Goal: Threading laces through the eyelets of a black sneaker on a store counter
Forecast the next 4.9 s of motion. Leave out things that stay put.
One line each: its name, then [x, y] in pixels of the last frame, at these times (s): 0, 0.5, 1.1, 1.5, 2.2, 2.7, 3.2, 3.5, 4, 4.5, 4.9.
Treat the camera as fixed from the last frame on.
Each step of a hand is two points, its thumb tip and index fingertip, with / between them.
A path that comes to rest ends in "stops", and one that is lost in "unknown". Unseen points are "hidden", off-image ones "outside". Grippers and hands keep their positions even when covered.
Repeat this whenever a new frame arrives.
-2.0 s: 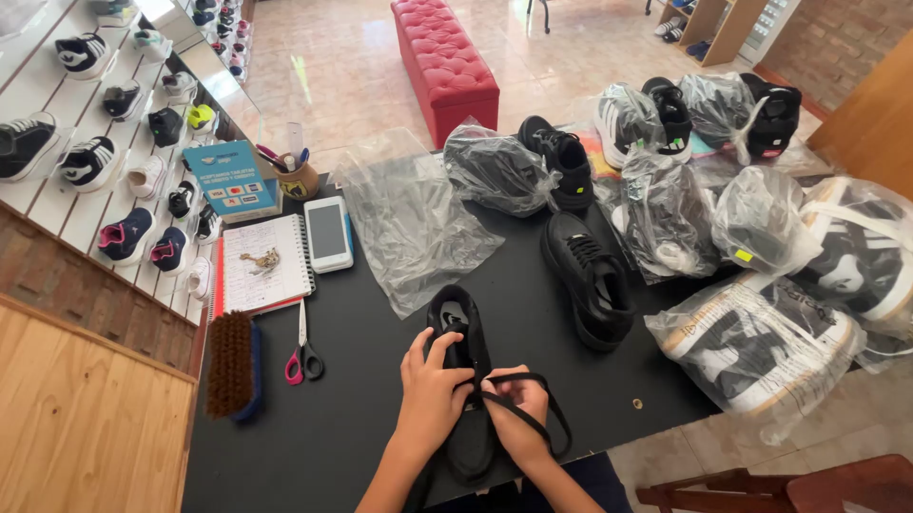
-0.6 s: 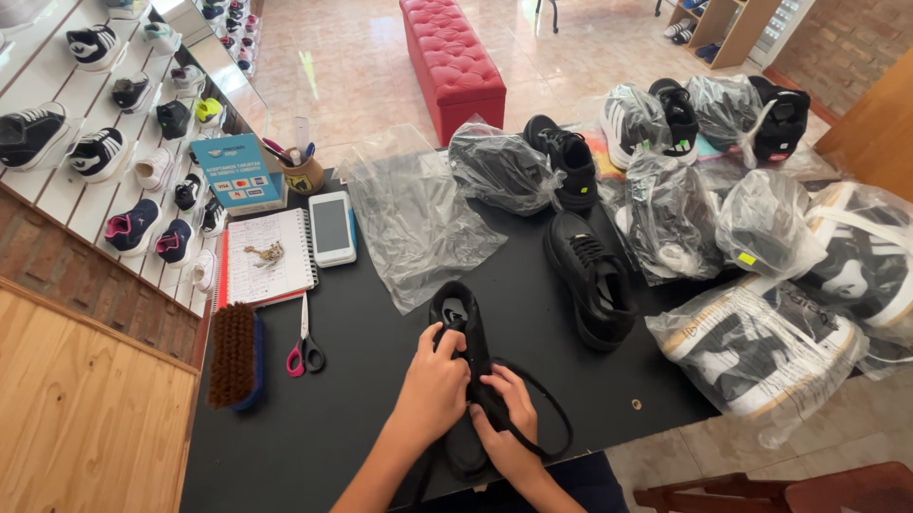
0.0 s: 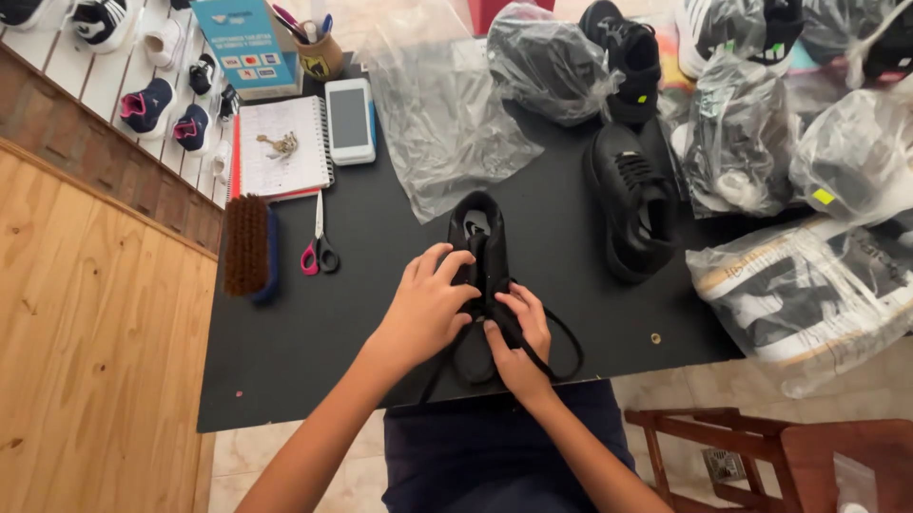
black shoelace: [521, 342] [522, 333] [523, 317] [523, 324] [497, 317] [522, 320] [556, 300] [561, 268] [510, 314] [525, 323] [493, 320]
left hand: [464, 322]/[470, 298] [479, 308]/[470, 308] [491, 311]/[475, 317] [487, 310]/[473, 314] [572, 374]/[538, 371] [506, 294]/[475, 302] [515, 300]/[501, 316] [550, 324]/[530, 331] [608, 360]/[596, 359] [533, 355]/[527, 348] [511, 341]/[460, 283]
right hand: [490, 320]/[499, 294] [494, 358]/[511, 316] [479, 278]/[488, 276] [476, 284]/[484, 284] [485, 290]/[483, 283] [508, 375]/[504, 351] [607, 295]/[616, 318] [599, 229]/[597, 237] [480, 276]/[485, 259] [489, 293]/[483, 282] [468, 280]/[478, 283]

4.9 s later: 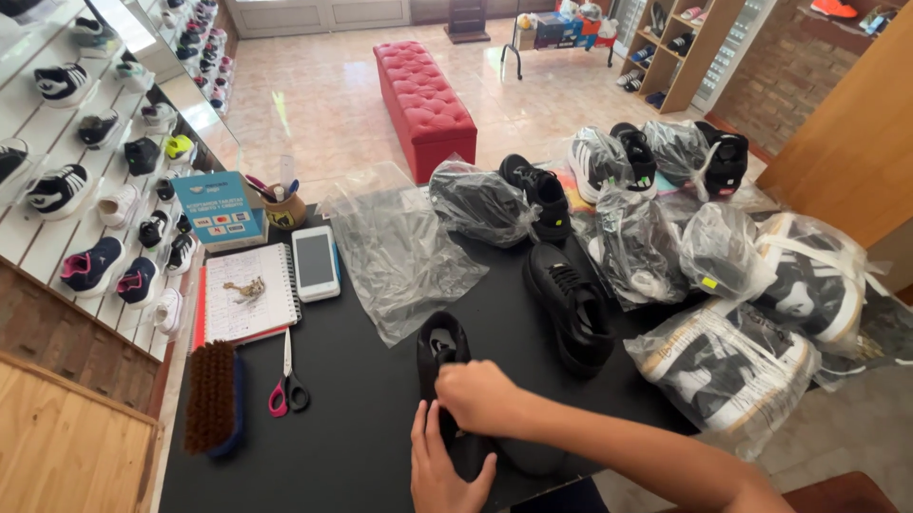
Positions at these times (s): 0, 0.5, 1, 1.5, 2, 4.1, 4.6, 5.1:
black shoelace: [471, 435] [431, 293] [457, 277] [489, 341] [380, 412] [481, 353] [429, 471] [418, 494]
left hand: [492, 455]/[434, 402] [487, 461]/[420, 411] [461, 464]/[429, 447] [418, 441]/[418, 426] [191, 421]/[191, 365] [407, 449]/[415, 428] [400, 447]/[398, 439] [419, 433]/[409, 426]
right hand: [442, 398]/[452, 400] [424, 201]/[431, 214] [573, 214]/[572, 207] [565, 300]/[565, 293] [449, 431]/[449, 427] unknown

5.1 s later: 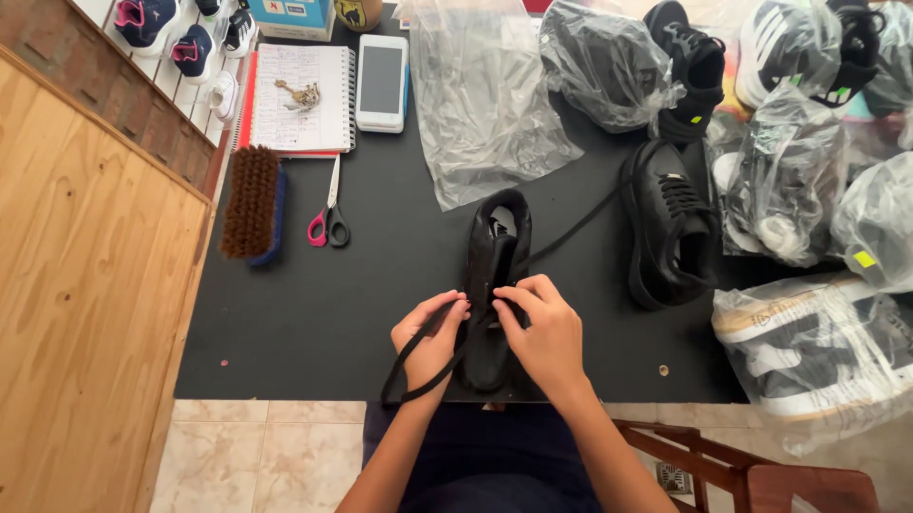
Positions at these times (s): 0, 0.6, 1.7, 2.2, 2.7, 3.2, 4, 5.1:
black sneaker: [495, 288] [489, 286] [495, 279] [493, 275] [499, 263] stops
black shoelace: [449, 356] [466, 308] [480, 296] [455, 288] [457, 262] [453, 263] [456, 268] [457, 277]
left hand: [465, 301]/[456, 290] [464, 288]/[461, 284] [477, 294]/[479, 291] [480, 294]/[486, 240] [488, 309]/[481, 282] [467, 302]/[478, 282] [452, 291]/[484, 287] [477, 297]/[484, 292]
right hand: [496, 301]/[498, 297] [485, 300]/[480, 288] [490, 296]/[486, 292] [489, 296]/[482, 290] [485, 297]/[486, 296] stops

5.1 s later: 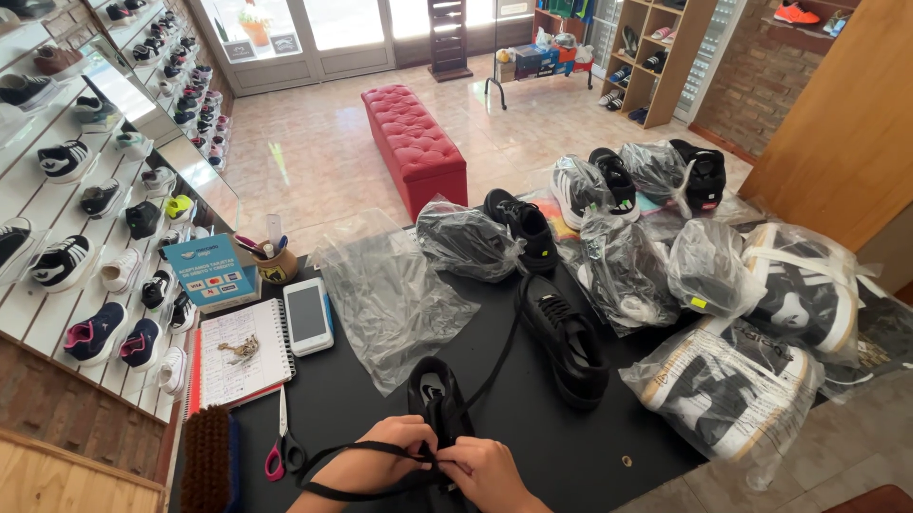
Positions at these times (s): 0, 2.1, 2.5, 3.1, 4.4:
black sneaker: [442, 427] [439, 444] [441, 449] [445, 451] [451, 453]
black shoelace: [404, 453] hidden [488, 371] [483, 382] [446, 355]
left hand: [427, 464]/[431, 457] [422, 459]/[427, 435] [429, 465]/[428, 462] [433, 461]/[433, 463] [455, 479]/[437, 437]

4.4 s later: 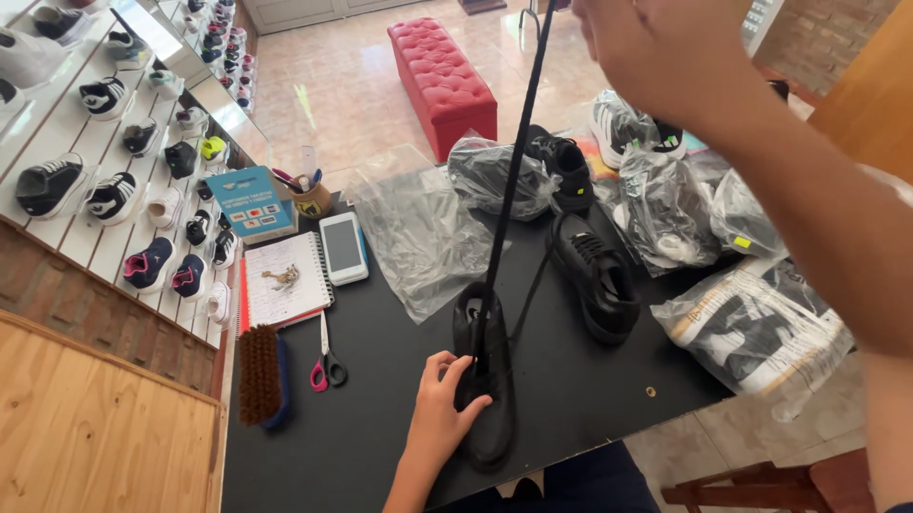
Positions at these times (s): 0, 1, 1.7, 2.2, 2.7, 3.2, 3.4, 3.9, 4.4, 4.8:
black sneaker: [485, 376] [494, 387] [487, 386] [484, 378] [470, 373] [469, 382] [467, 381] [460, 370] stops
black shoelace: [492, 271] [566, 290] [551, 297] [529, 345] [524, 348] [528, 357] [525, 364] [515, 353] [499, 361] [492, 365]
left hand: [488, 399]/[471, 360] [488, 376]/[481, 379] [483, 379]/[477, 393] [475, 374]/[472, 388] [465, 375]/[462, 392] [472, 385]/[469, 403] [494, 397]/[488, 403] [550, 373]/[550, 365] [511, 407]/[515, 415] [520, 432]/[516, 418]
right hand: outside/[624, 53] [773, 69]/[756, 83] [702, 151]/[710, 161] [698, 260]/[686, 262] [705, 275]/[702, 276] [709, 269]/[697, 270] [694, 255]/[688, 258] [555, 367]/[553, 364] [513, 406]/[512, 415] [520, 432]/[514, 429]

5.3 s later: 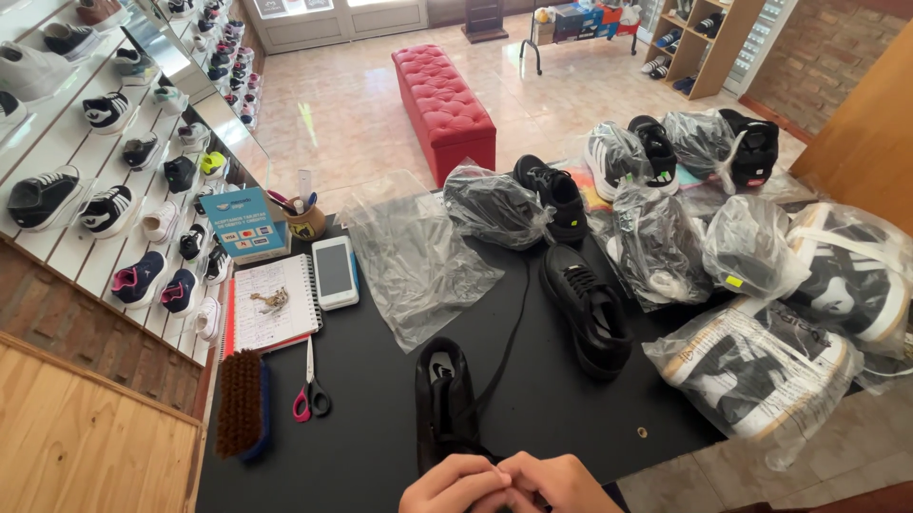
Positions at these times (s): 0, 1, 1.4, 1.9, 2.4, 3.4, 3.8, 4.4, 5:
black sneaker: [447, 416] [447, 416] [447, 416] [447, 416] [447, 416] [450, 435] [447, 437] [461, 436] [461, 457]
black shoelace: [485, 406] [480, 444] [479, 442] [477, 440] [483, 443] [501, 369] [496, 364] [514, 366] [496, 472]
left hand: [509, 479]/[510, 486] [463, 490]/[460, 485] [464, 504]/[465, 486] [462, 487]/[467, 490] [507, 488]/[506, 490] [451, 433]/[443, 431] [449, 416]/[440, 415] [454, 406]/[453, 416] [531, 374]/[528, 402]
right hand: [499, 490]/[499, 493] [569, 430]/[574, 445] [558, 407]/[571, 437] [587, 417]/[585, 422] [540, 508]/[503, 450] [688, 164]/[666, 177] [496, 428]/[493, 399] [518, 468]/[511, 471] outside

